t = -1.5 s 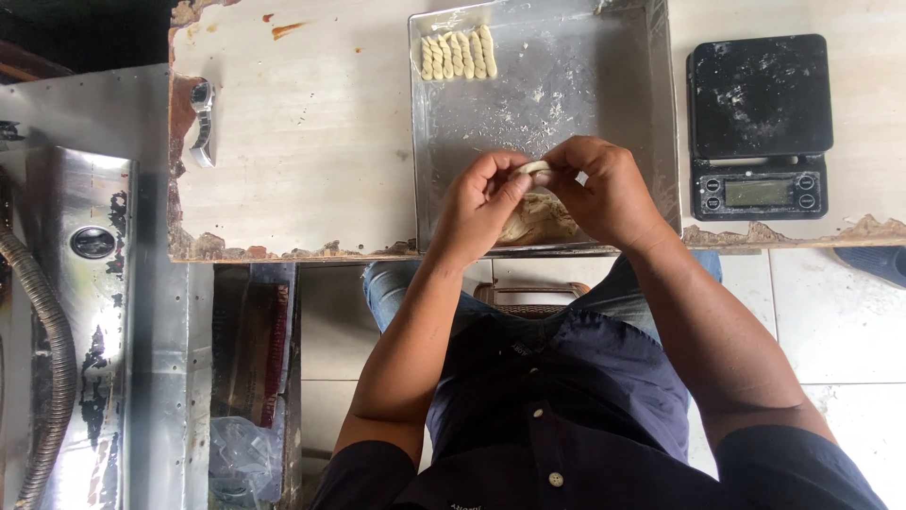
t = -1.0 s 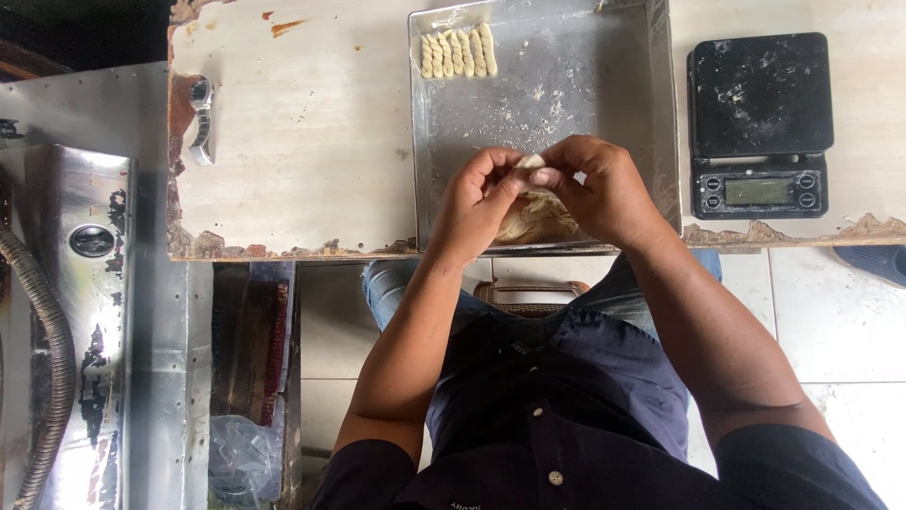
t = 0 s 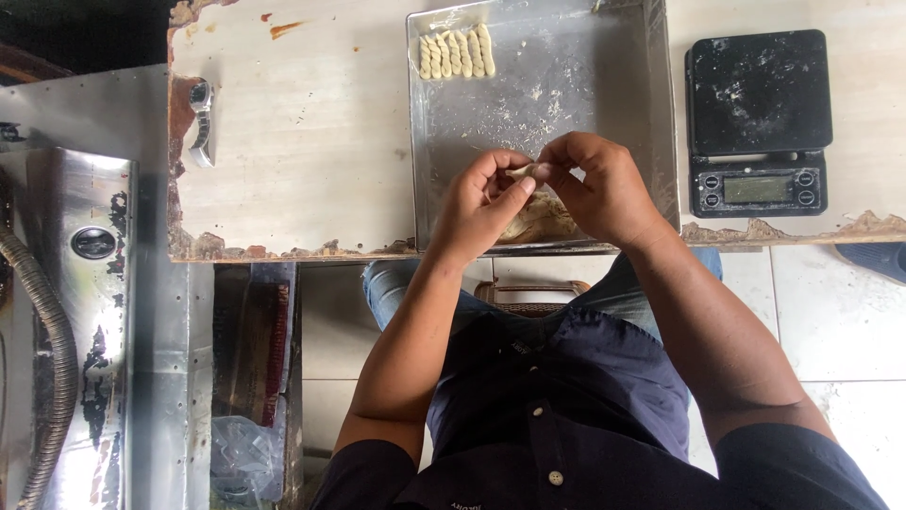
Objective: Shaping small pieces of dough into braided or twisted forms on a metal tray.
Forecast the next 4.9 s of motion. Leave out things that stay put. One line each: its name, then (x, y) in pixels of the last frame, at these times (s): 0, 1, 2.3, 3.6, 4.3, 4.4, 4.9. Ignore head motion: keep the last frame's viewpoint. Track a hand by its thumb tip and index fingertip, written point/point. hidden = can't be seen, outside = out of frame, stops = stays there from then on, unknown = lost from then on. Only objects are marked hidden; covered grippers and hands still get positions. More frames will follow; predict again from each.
left hand: (531, 180)/(528, 163) (517, 164)/(516, 149) (519, 168)/(521, 152) (529, 183)/(523, 150) (529, 185)/(518, 137) (527, 181)/(517, 140) (530, 179)/(524, 154)

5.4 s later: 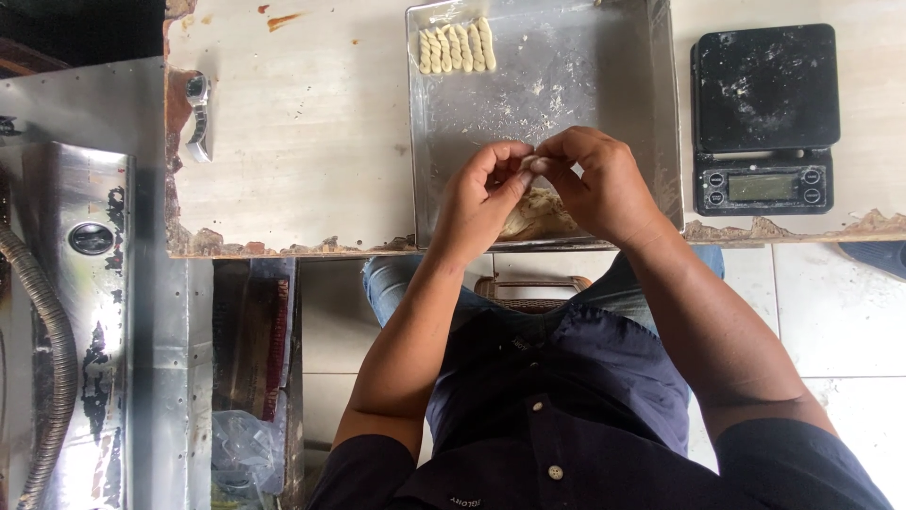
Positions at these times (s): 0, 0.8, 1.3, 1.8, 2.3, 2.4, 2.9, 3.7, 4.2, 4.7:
left hand: (530, 174)/(530, 148) (530, 174)/(529, 158) (529, 174)/(529, 154) (528, 174)/(529, 159) (526, 173)/(529, 157) (526, 172)/(529, 157) (520, 170)/(523, 157) (527, 168)/(527, 155) (515, 168)/(515, 159) (529, 176)/(533, 159)
right hand: (535, 160)/(537, 155) (540, 161)/(542, 158) (541, 162)/(541, 158) (539, 163)/(540, 157) (538, 162)/(539, 158) (535, 159)/(534, 153) (532, 171)/(533, 156) (542, 154)/(538, 151) (551, 158)/(542, 130) (532, 176)/(538, 142)

